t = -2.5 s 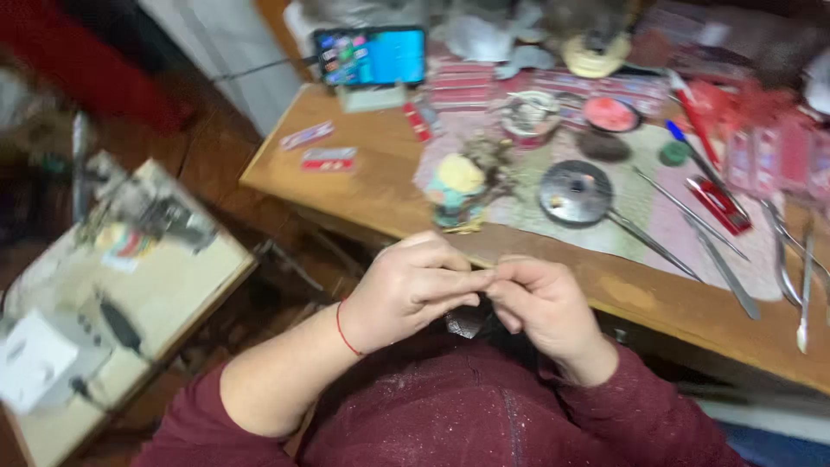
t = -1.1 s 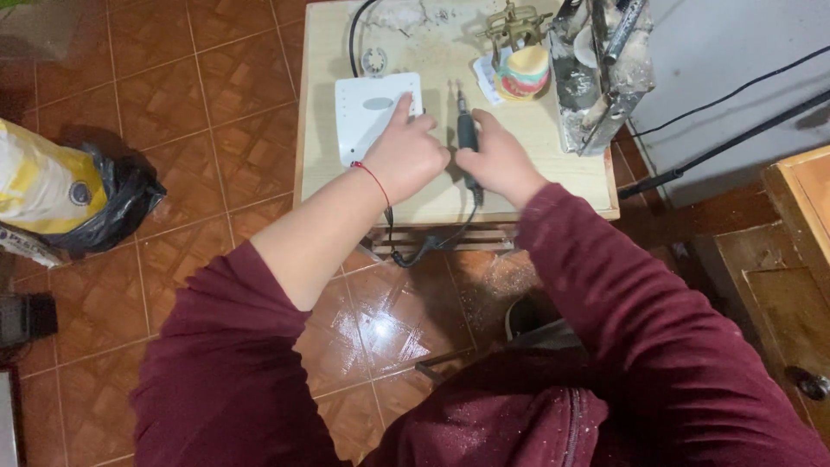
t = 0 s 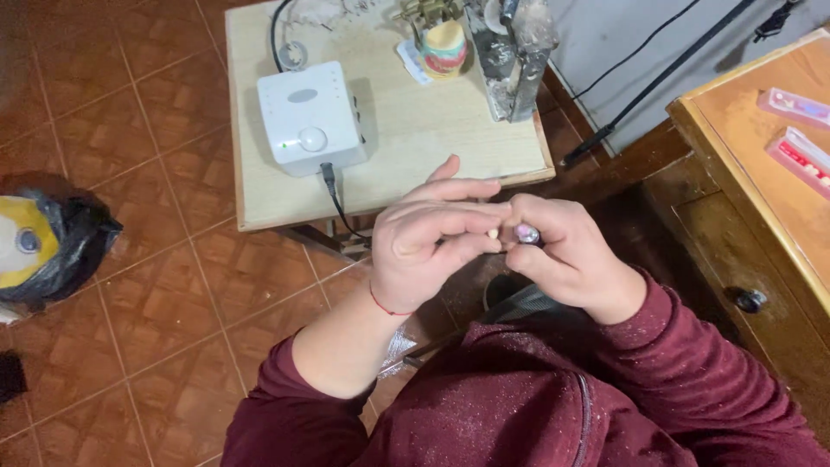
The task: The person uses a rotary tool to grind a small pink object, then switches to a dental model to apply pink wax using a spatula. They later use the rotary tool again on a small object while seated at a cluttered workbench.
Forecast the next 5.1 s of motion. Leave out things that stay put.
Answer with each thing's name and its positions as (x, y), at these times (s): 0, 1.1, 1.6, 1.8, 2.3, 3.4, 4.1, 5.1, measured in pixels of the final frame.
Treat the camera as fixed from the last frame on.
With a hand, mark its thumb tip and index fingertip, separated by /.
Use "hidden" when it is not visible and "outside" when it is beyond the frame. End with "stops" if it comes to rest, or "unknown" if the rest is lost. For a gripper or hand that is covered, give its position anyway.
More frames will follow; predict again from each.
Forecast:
black rotary handpiece with pink bur: (530, 236) (539, 244) (536, 239) (535, 241) (535, 244) (542, 242) (536, 245) (571, 213)
small artificial tooth: (493, 233) (510, 246) (511, 245) (510, 245) (510, 244) (517, 244) (517, 247) (513, 234)
left hand: (498, 242)/(492, 225) (513, 253)/(510, 236) (512, 252)/(505, 238) (511, 251)/(503, 239) (511, 250)/(503, 238) (515, 253)/(510, 236) (517, 258)/(516, 240) (497, 233)/(511, 212)
right hand: (502, 246)/(507, 242) (505, 253)/(494, 241) (502, 247)/(513, 244) (502, 251)/(518, 245) (502, 253)/(514, 247) (500, 251)/(526, 236) (509, 253)/(489, 241) (513, 219)/(508, 221)

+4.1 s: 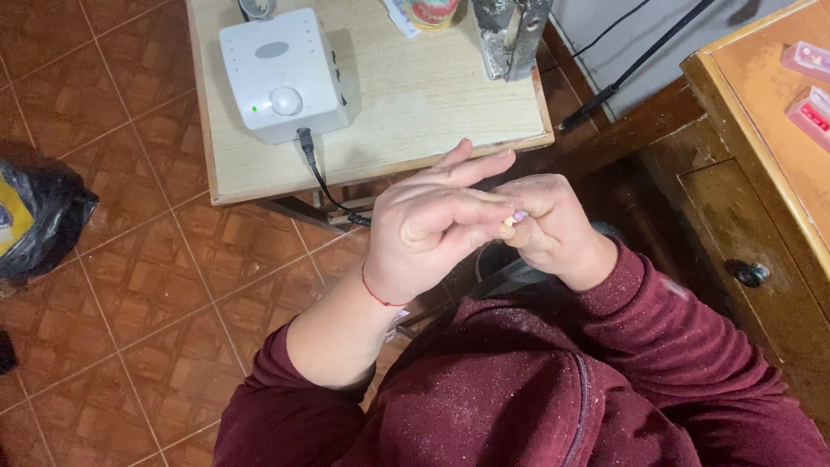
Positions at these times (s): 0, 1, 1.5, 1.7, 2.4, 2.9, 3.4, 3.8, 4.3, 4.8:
black rotary handpiece with pink bur: (524, 215) (553, 176) (567, 185) (568, 191) (525, 222) (522, 222) (527, 221) (529, 217) (529, 215) (516, 216)
small artificial tooth: (508, 222) (504, 209) (502, 203) (499, 206) (507, 234) (508, 234) (509, 231) stops
left hand: (508, 234)/(506, 214) (487, 208)/(502, 185) (502, 214)/(502, 189) (502, 218)/(499, 193) (516, 239)/(506, 217) (514, 239)/(507, 218) (515, 238)/(506, 216) (516, 239)/(507, 217) (510, 232)/(501, 211) (507, 233)/(505, 210)
right hand: (501, 229)/(481, 218) (504, 193)/(500, 196) (509, 205)/(507, 202) (511, 209)/(505, 203) (491, 241)/(525, 227) (492, 236)/(507, 226) (501, 237)/(515, 227) (494, 244)/(530, 221) (490, 233)/(534, 218) (500, 234)/(484, 223)

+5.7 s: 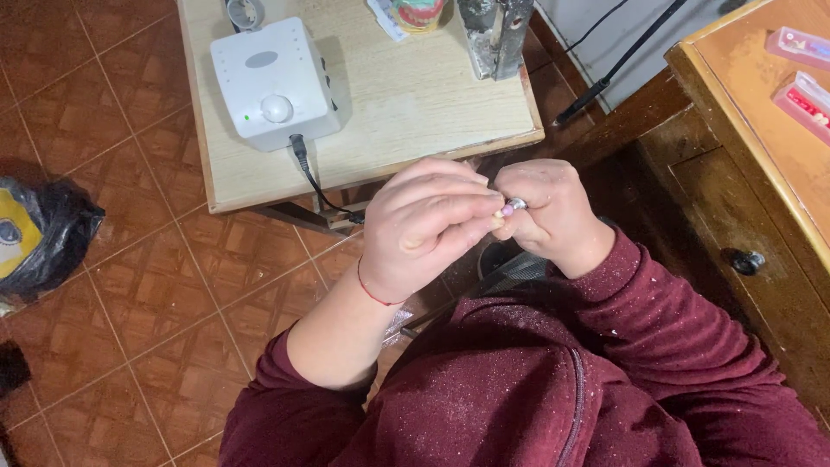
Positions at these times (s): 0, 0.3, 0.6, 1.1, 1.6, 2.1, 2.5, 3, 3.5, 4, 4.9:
black rotary handpiece with pink bur: (517, 205) (520, 203) (528, 139) (407, 102) (438, 71) (397, 47) stops
left hand: (500, 220)/(491, 202) (497, 219)/(485, 204) (447, 213)/(436, 209) (366, 127)/(372, 119) (450, 110)/(446, 100) outside outside outside outside outside outside
right hand: (484, 229)/(513, 209) (484, 225)/(517, 206) (511, 133)/(523, 125) (404, 97)/(391, 80) (525, 139)/(520, 125) outside outside outside outside outside outside

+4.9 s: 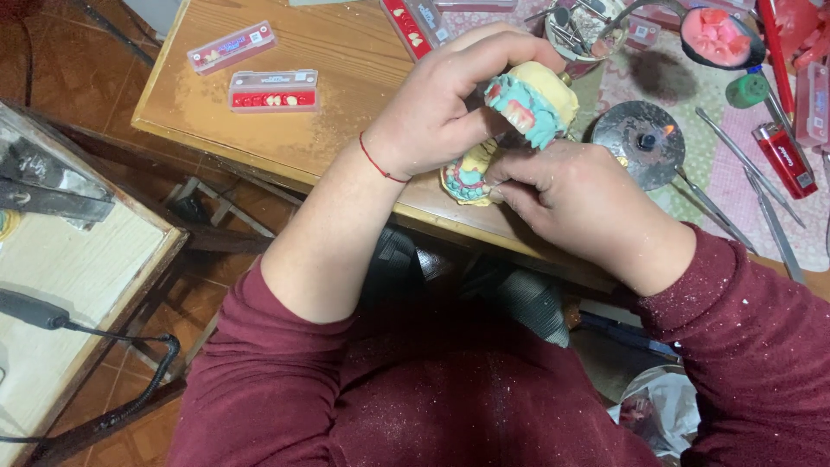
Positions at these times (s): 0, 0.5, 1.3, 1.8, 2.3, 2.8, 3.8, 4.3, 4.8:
dental model on brass articulator: (514, 132) (511, 131) (506, 131) (505, 130) (536, 117) (595, 96) (596, 98) (599, 94) (578, 94)
translucent plastic torch bottle: hidden hidden hidden hidden hidden outside outside (762, 219) (726, 196)
left hand: (533, 116)/(544, 67) (531, 116)/(542, 67) (527, 118)/(534, 68) (525, 114)/(536, 68) (506, 100)/(539, 53) (462, 30)/(462, 17) (454, 31)/(449, 21) (479, 44)/(477, 21) (490, 46)/(481, 11)
right hand: (498, 196)/(497, 182) (499, 195)/(502, 184) (503, 197)/(497, 175) (498, 197)/(495, 175) (532, 198)/(533, 167) outside outside (725, 241)/(749, 185) (700, 207)/(719, 174)

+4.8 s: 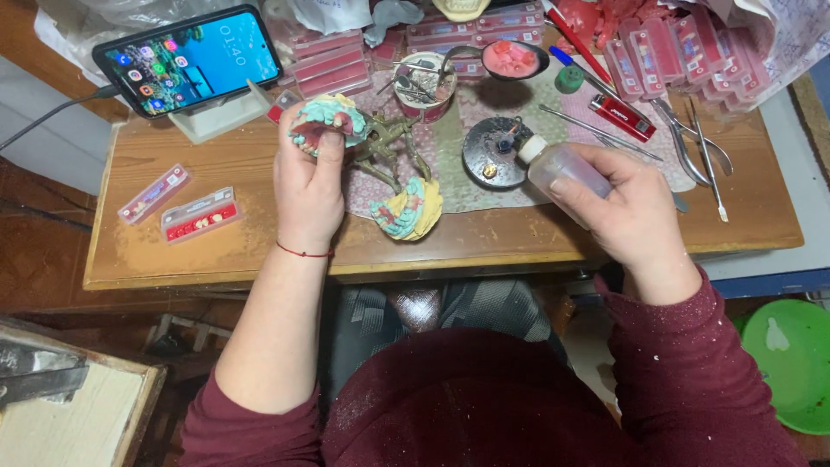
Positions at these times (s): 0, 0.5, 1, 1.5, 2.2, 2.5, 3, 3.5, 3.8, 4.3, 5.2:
dental model on brass articulator: (376, 156) (379, 155) (378, 154) (366, 159) (376, 155) (362, 154) (369, 157) (369, 161) (375, 151) (390, 150) (396, 152)
translucent plastic torch bottle: (565, 173) (562, 173) (564, 172) (683, 168) (828, 163) (774, 173) stops
metal wax spatula: (582, 176) (582, 176) (582, 176) (582, 176) (582, 176) (582, 176) (582, 184) (585, 144) stops
left hand: (338, 129)/(326, 105) (340, 128)/(328, 103) (341, 129)/(328, 102) (328, 133)/(321, 112) (336, 129)/(327, 113) (331, 138)/(322, 111) (337, 142)/(330, 112) (320, 149)/(325, 128) (306, 142)/(326, 122) (327, 144)/(343, 129) (333, 145)/(348, 127)
right hand: (555, 187)/(562, 156) (552, 185)/(561, 155) (554, 185)/(564, 154) (701, 178)/(680, 137) (813, 183)/outside (675, 184)/(690, 186) (591, 185)/(573, 179) (583, 132)/(561, 126) (602, 124)/(563, 133) (601, 130)/(566, 133) (602, 132)/(569, 133)

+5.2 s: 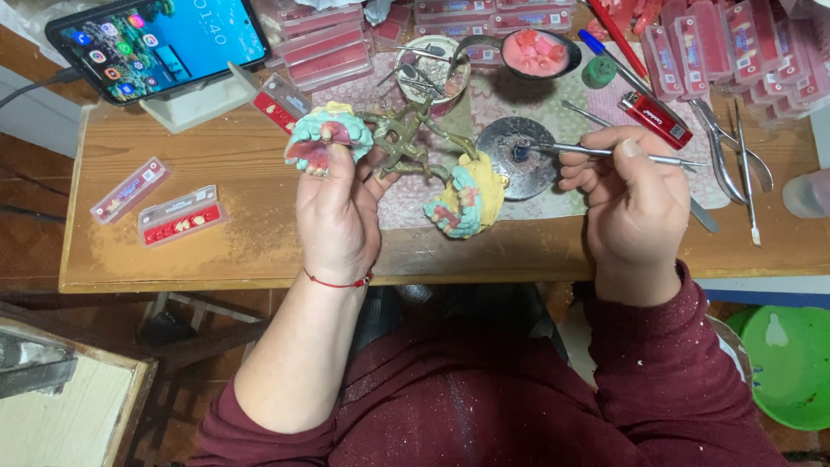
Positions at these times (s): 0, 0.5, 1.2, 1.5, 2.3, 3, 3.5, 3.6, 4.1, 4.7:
metal wax spatula: (612, 154) (613, 155) (589, 203) (572, 213) (572, 215) (637, 86) (628, 83) (630, 79) (626, 75) (604, 126)
right hand: (633, 142)/(596, 142) (630, 144)/(594, 148) (618, 192)/(577, 204) (584, 214)/(550, 218) (579, 218)/(548, 219) (646, 74)/(616, 66) (646, 69)/(611, 67) (655, 62)/(614, 64) (660, 57)/(610, 58) (638, 108)/(597, 117)

